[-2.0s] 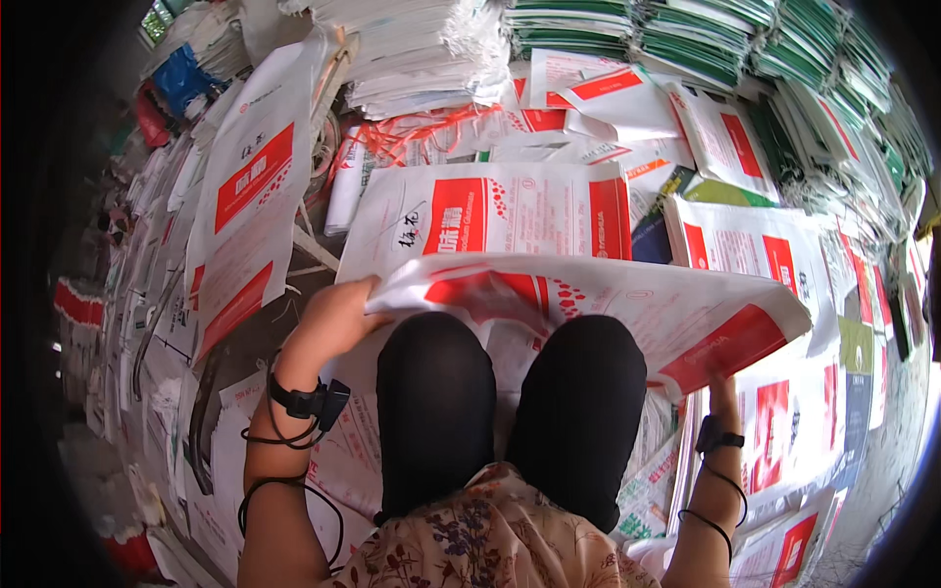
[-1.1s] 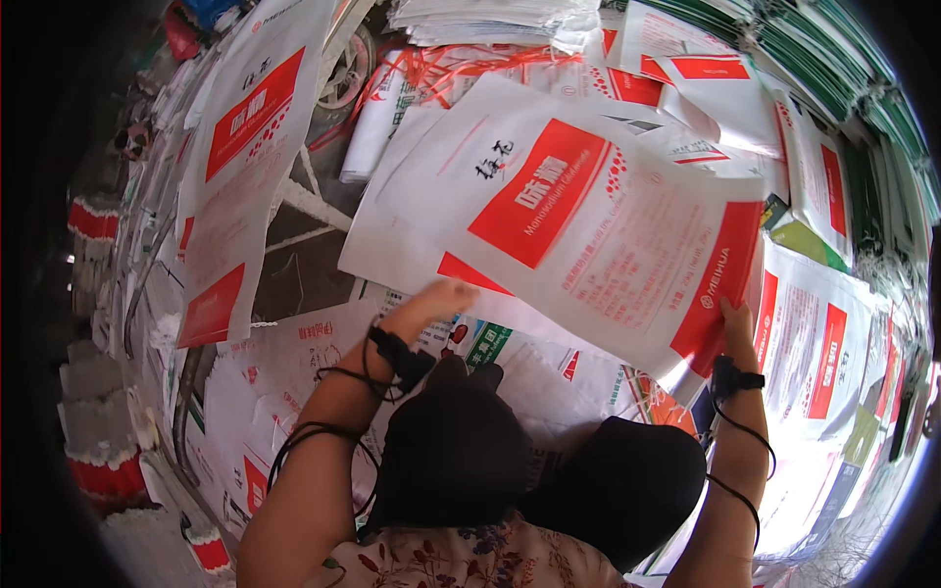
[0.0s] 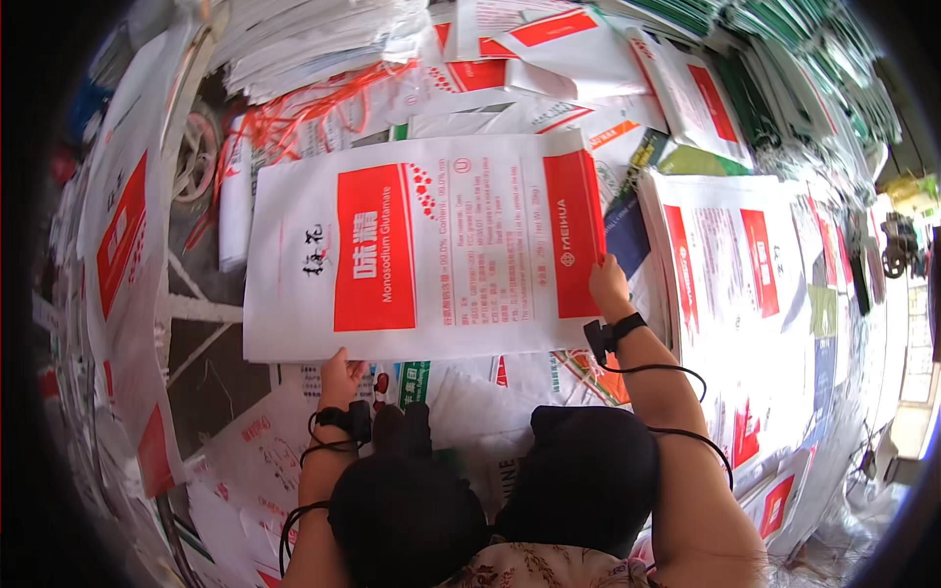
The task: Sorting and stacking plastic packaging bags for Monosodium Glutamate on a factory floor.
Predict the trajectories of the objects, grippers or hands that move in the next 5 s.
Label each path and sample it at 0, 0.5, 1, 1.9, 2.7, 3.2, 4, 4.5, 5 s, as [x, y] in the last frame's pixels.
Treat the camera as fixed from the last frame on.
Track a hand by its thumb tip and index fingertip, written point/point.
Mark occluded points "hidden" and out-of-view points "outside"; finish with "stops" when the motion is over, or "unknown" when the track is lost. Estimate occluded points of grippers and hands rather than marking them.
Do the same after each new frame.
white and red MSG bag: [426, 247] [438, 245] [392, 242] stops
left hand: [349, 347]/[354, 343] [337, 339]/[351, 346] [343, 363]/[352, 363] [332, 582]/[331, 577] outside outside outside outside unknown
right hand: [596, 263]/[604, 259] [602, 268]/[608, 256] [599, 282]/[596, 273] [448, 308]/[417, 284] [516, 553]/[481, 491] [543, 296]/[541, 293] [518, 376]/[517, 346] outside unknown

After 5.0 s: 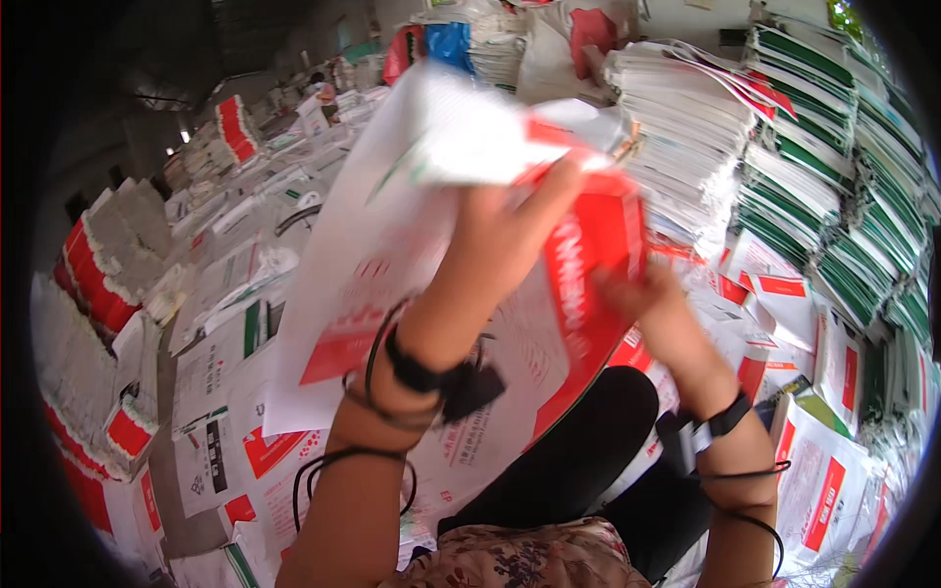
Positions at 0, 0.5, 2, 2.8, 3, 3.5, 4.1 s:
white and red MSG bag: [434, 272] [705, 347] [655, 355] [655, 352] [652, 354] stops
left hand: [577, 179]/[570, 147] [610, 343]/[611, 321] [542, 356]/[545, 364] [541, 354]/[539, 363] [551, 359]/[550, 370] [543, 354]/[545, 360] [533, 348]/[528, 355]
right hand: [601, 282]/[598, 281] [835, 395]/[829, 390] [731, 444]/[731, 454] [724, 457]/[727, 466] [733, 460]/[736, 468] [731, 461]/[737, 468] [721, 459]/[726, 465]

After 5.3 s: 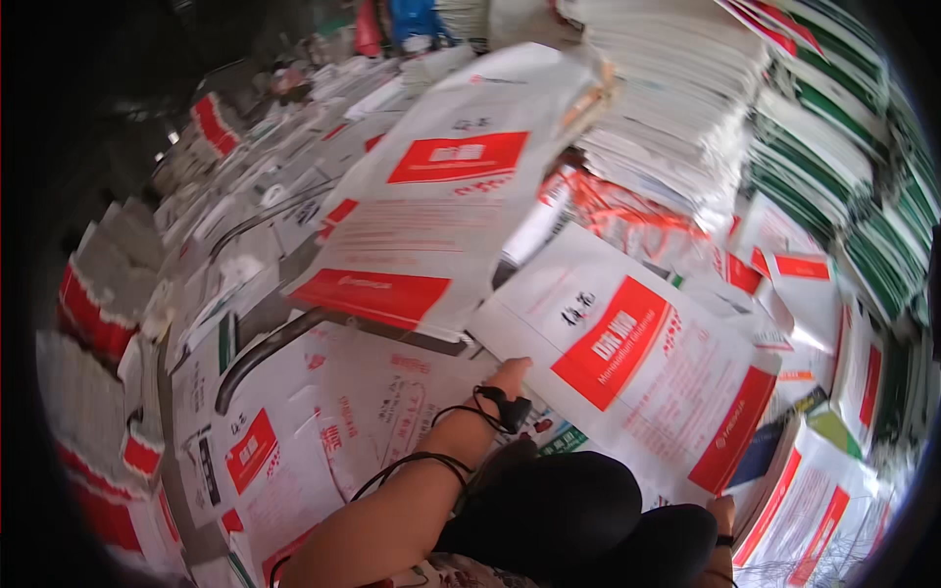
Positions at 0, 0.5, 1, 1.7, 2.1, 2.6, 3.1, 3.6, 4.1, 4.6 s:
white and red MSG bag: [640, 360] [620, 370] stops
left hand: [513, 374]/[520, 358] [495, 369]/[503, 367] [465, 379]/[475, 371] [546, 454]/[586, 443] stops
right hand: [711, 492]/[713, 495] [760, 436]/[761, 427] [657, 498]/[664, 477] [673, 480]/[675, 465] [815, 428]/[814, 401] [665, 481]/[672, 464] stops

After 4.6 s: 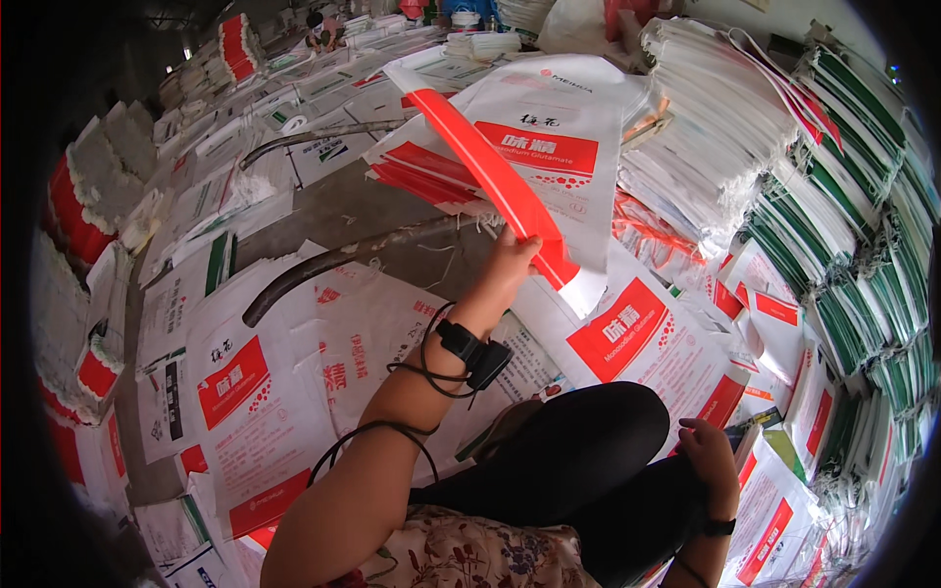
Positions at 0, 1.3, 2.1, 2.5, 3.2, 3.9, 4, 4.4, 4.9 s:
white and red MSG bag: [522, 169] [524, 168] [515, 135] [530, 130] [567, 116] [530, 151] [525, 152] [517, 158] [503, 159]
bunch of white and red MSG bags: [441, 165] hidden [461, 150] [456, 150] [497, 156] [508, 199] [499, 207] [497, 190] [474, 183]
left hand: [540, 238]/[537, 218] [513, 276]/[529, 291] [475, 185]/[477, 186] [465, 175]/[463, 179] [501, 203]/[482, 193] [482, 273]/[485, 263] [474, 268]/[482, 260] [481, 270]/[487, 262] [479, 269]/[487, 266]
right hand: [685, 433]/[685, 424] [560, 301]/[549, 278] [569, 230]/[572, 213] [608, 234]/[602, 228] [660, 214]/[661, 188] [619, 185]/[612, 172] [608, 190]/[598, 166] [568, 248]/[546, 235] [525, 284]/[531, 267]

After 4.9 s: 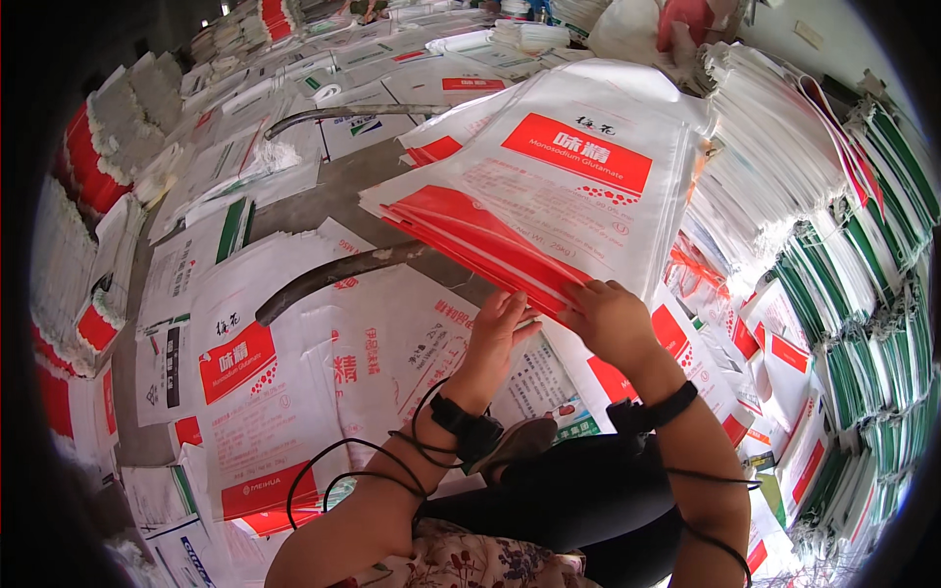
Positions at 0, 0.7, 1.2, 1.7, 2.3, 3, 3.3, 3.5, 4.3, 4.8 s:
white and red MSG bag: [562, 176] [572, 175] [565, 176] [566, 179] [573, 168] [568, 176] [568, 175] [570, 172] [585, 208] [635, 244]
bunch of white and red MSG bags: [537, 209] [546, 229] [538, 213] [545, 220] [551, 203] [546, 211] [548, 213] [549, 208] [579, 231] [628, 269]
left hand: [520, 293]/[526, 287] [517, 280]/[520, 271] [533, 282]/[529, 270] [525, 278]/[523, 264] [538, 276]/[528, 261] [532, 291]/[525, 269] [539, 298]/[532, 270] [536, 285]/[527, 265] [439, 289]/[447, 280] [464, 296]/[478, 288]
right hand: [566, 316]/[574, 297] [600, 319]/[586, 289] [599, 297]/[592, 274] [608, 323]/[594, 299] [580, 296]/[577, 273] [584, 325]/[575, 290] [582, 316]/[581, 280] [586, 316]/[580, 277] [677, 366]/[656, 336] [710, 374]/[744, 345]

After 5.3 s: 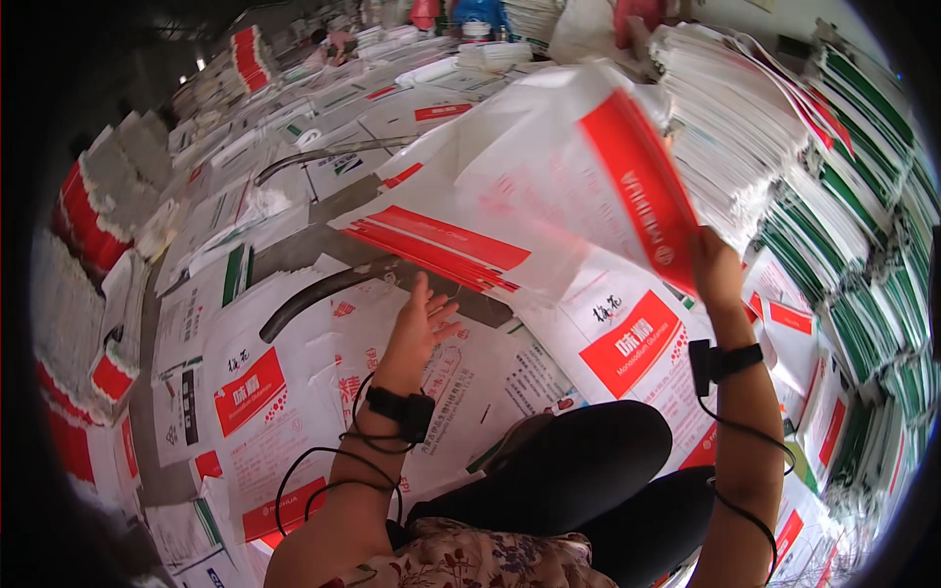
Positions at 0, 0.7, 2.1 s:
white and red MSG bag: [566, 169] [514, 182] [506, 181]
bunch of white and red MSG bags: [493, 206] [498, 226] [490, 222]
left hand: [416, 275]/[434, 289] [499, 280]/[499, 276] [472, 284]/[476, 270]
right hand: [694, 235]/[696, 242] [541, 269]/[531, 246] [549, 287]/[500, 262]

